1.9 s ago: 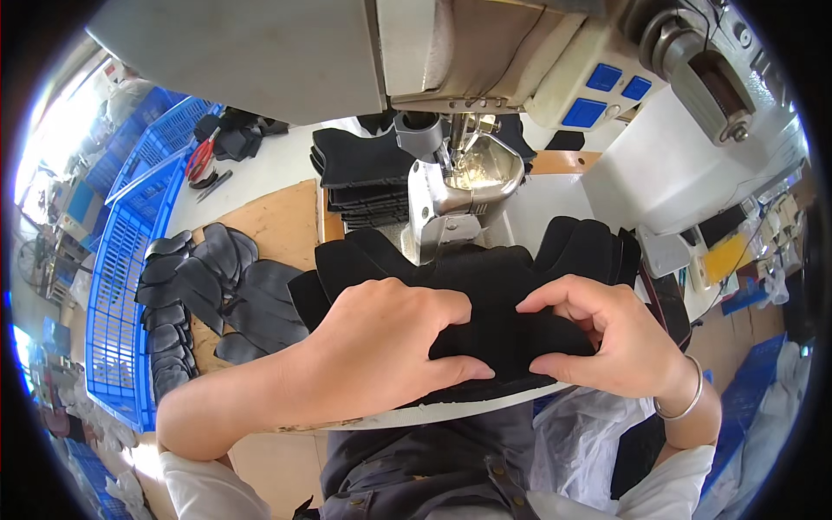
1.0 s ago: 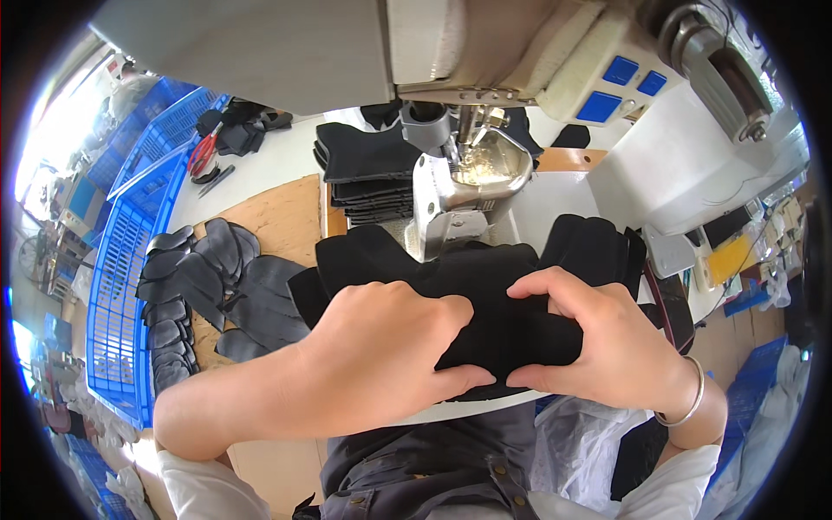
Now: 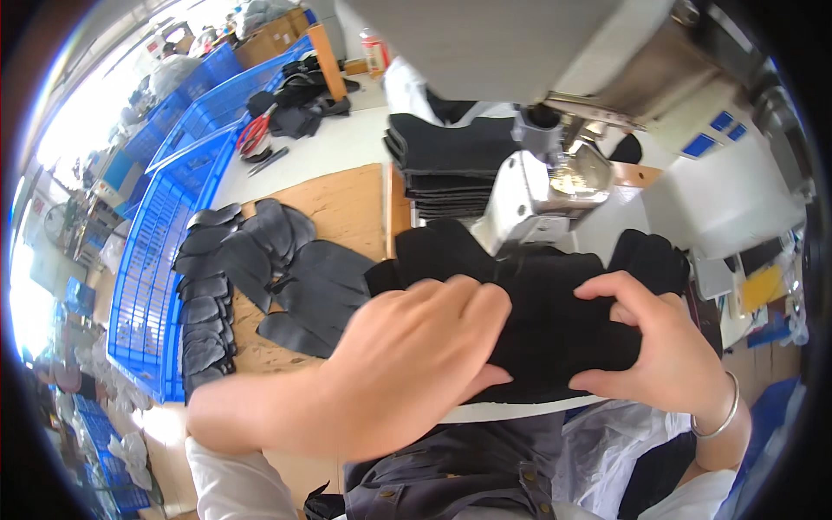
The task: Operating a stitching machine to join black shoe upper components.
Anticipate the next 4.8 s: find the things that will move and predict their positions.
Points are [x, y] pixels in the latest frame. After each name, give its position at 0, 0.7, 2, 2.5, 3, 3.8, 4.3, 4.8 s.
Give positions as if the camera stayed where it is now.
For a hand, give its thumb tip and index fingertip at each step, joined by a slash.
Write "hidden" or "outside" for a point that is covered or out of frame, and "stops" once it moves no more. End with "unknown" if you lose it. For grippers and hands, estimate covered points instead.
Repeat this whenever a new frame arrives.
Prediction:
large black shoe upper panel: [536, 309] [536, 309] [438, 325] [480, 140] [462, 139] stops
small black oval reinforcement piece: hidden hidden hidden hidden [317, 264] [302, 255] [204, 326] [492, 429]
left hand: [492, 379]/[471, 350] [524, 412]/[571, 363] [297, 376]/[297, 281] [462, 151]/[466, 112] [377, 300]/[385, 275] [293, 237]/[294, 233] [153, 281]/[162, 264] [467, 455]/[490, 416]
right hand: [576, 385]/[588, 296] [616, 344]/[618, 310] [631, 386]/[644, 342] [569, 419]/[563, 418] [361, 391]/[359, 337] [354, 370]/[365, 318] [364, 352]/[344, 302] [516, 470]/[518, 412]

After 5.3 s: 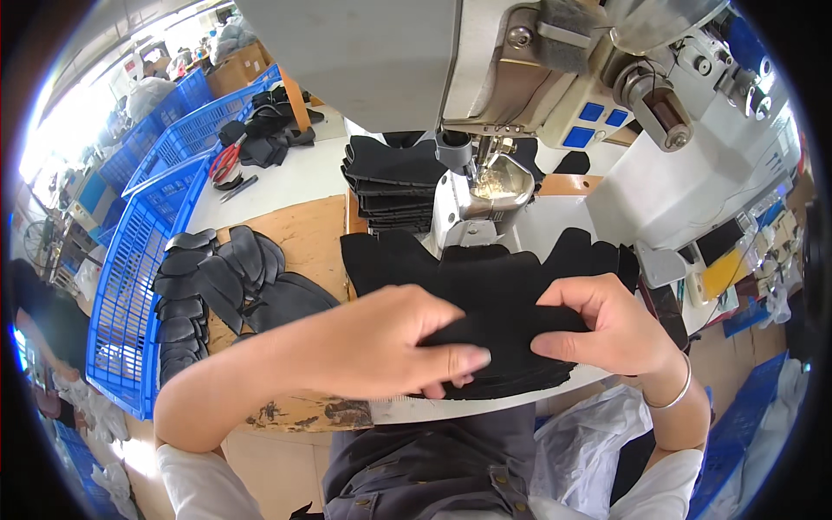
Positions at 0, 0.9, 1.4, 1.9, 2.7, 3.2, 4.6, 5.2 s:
small black oval reinforcement piece: [504, 331] [493, 327] [488, 327] [483, 326] [480, 328] [501, 319] [521, 321] [502, 321]
left hand: [496, 358]/[466, 378] [461, 358]/[399, 341] [456, 359]/[399, 341] [440, 347]/[401, 331] [438, 354]/[401, 334] [468, 406]/[481, 334] [469, 379]/[494, 341] [479, 366]/[465, 305]
right hand: [530, 347]/[538, 330] [507, 359]/[527, 318] [505, 358]/[518, 316] [501, 361]/[523, 312] [502, 362]/[524, 307] [527, 327]/[553, 312] [553, 334]/[581, 319] [559, 349]/[545, 303]

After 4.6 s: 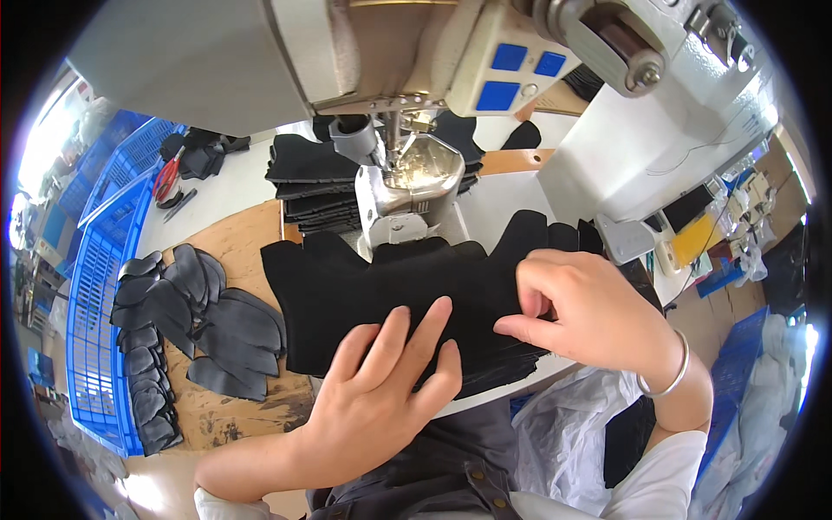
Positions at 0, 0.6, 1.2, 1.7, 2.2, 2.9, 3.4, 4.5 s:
large black shoe upper panel: [416, 294] [405, 293] [181, 140] [324, 152] stops
small black oval reinforcement piece: [471, 318] [447, 321] hidden hidden hidden hidden hidden hidden
small black oval reinforcement piece: hidden hidden hidden hidden [262, 344] [117, 264] [182, 490] [469, 316]
left hand: [422, 385]/[440, 345] [427, 374]/[400, 310] [148, 195]/[160, 134] [265, 239]/[255, 232] [283, 353]/[277, 336] [86, 259]/[91, 260] [180, 483]/[130, 435] [453, 346]/[413, 311]
right hand: [509, 330]/[540, 310] [518, 345]/[496, 297] [493, 353]/[476, 322] [410, 461]/[391, 458] [291, 428]/[281, 370] [288, 408]/[273, 352] [286, 488]/[260, 337] [480, 354]/[490, 327]

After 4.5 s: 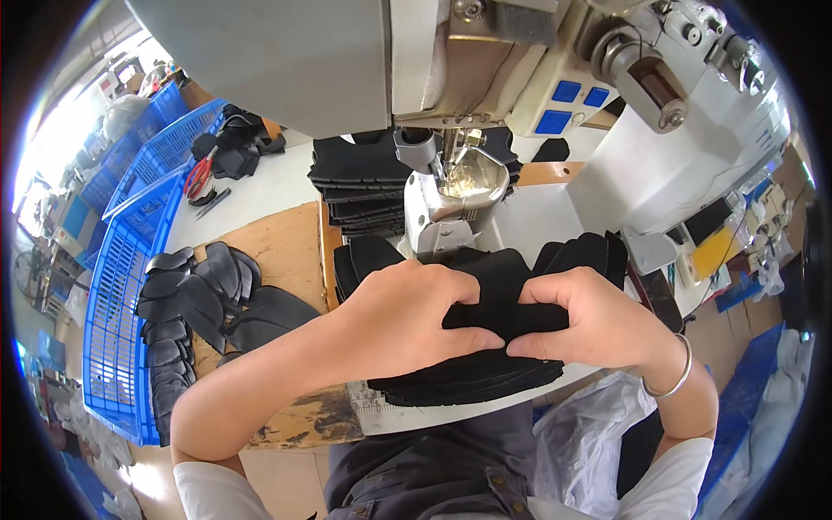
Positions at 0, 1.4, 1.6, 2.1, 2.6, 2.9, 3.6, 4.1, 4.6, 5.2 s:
large black shoe upper panel: [491, 286] [491, 286] [491, 286] [491, 286] [491, 286] [491, 286] [470, 308] [299, 264] [411, 155] [378, 158]
small black oval reinforcement piece: [504, 317] [486, 322] [483, 324] [487, 323] [504, 327] [510, 324] [487, 332] hidden hidden hidden
left hand: [490, 345]/[452, 312] [446, 334]/[407, 319] [445, 337]/[408, 320] [449, 384]/[460, 334] [461, 400]/[491, 361] [457, 395]/[492, 360] [455, 393]/[427, 332] [198, 335]/[200, 267] [393, 210]/[401, 141] [321, 281]/[308, 249]
right hand: [514, 354]/[523, 329] [509, 357]/[542, 323] [507, 357]/[542, 323] [502, 354]/[532, 319] [545, 328]/[574, 328] [545, 330]/[574, 325] [540, 360]/[537, 305] [552, 347]/[551, 323] [535, 365]/[525, 357] [450, 469]/[434, 463]

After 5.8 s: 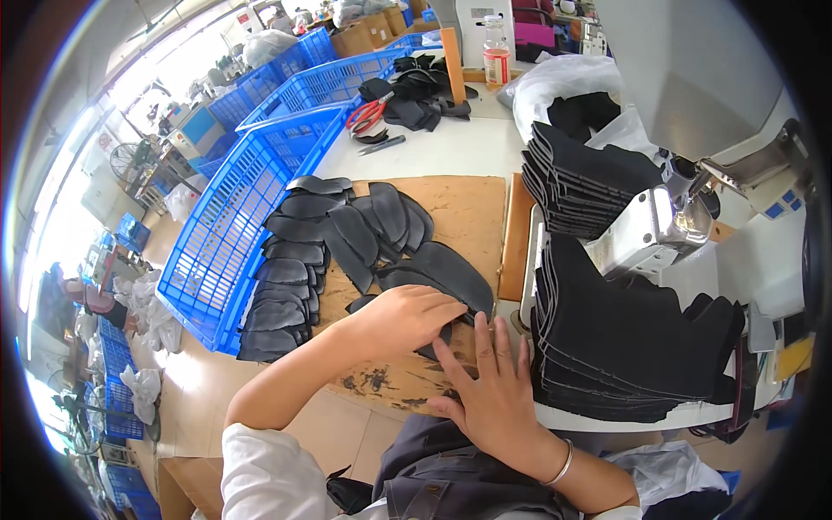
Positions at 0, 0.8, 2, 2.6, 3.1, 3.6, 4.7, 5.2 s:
small black oval reinforcement piece: [426, 325] [322, 231] [640, 353] [641, 352] [633, 351] [632, 350] [646, 359] [641, 359]
left hand: [440, 329]/[457, 311] [310, 223]/[300, 199] [616, 375]/[598, 335] [618, 371]/[604, 334] [602, 357]/[581, 324] [602, 351]/[575, 327] [584, 407]/[626, 386] [594, 413]/[633, 351]
right hand: [431, 400]/[440, 343] [419, 414]/[438, 337] [641, 384]/[653, 373] [643, 383]/[654, 371] [636, 388]/[674, 369] [637, 387]/[678, 369] [671, 378]/[691, 381] [663, 394]/[691, 347]

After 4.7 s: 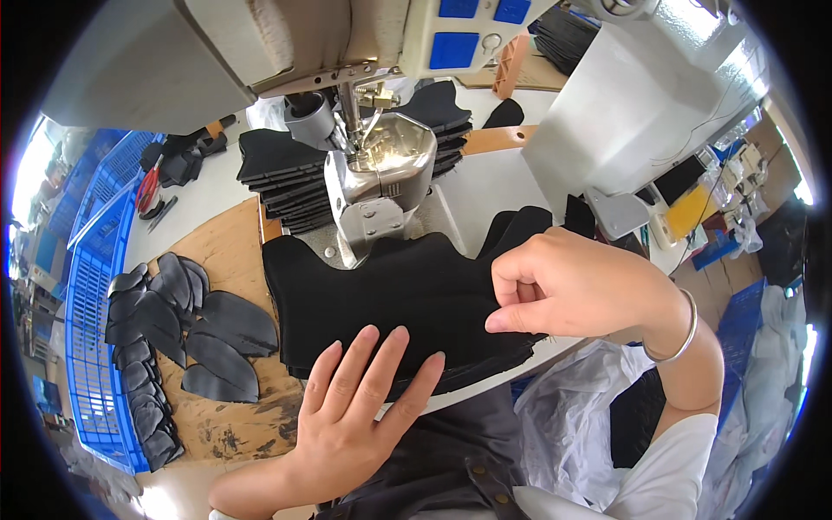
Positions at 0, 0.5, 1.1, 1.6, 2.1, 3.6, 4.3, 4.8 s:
large black shoe upper panel: [400, 294] [400, 294] [341, 304] [329, 131] [278, 142] stops
small black oval reinforcement piece: [224, 357] [224, 357] [224, 357] [219, 355] [214, 352] [212, 366] [185, 340] [101, 347]
left hand: [400, 400]/[434, 362] [429, 394]/[424, 320] [292, 371]/[268, 304] [294, 152]/[294, 149] [252, 395]/[250, 371] [194, 357]/[194, 352] [172, 325]/[177, 317] [100, 335]/[91, 326]
right hand: [492, 329]/[528, 317] [492, 350]/[497, 287] [498, 331]/[481, 291] [473, 369]/[446, 333] [325, 462]/[285, 428] [287, 444]/[267, 401] [252, 389]/[218, 354] [247, 363]/[229, 311]

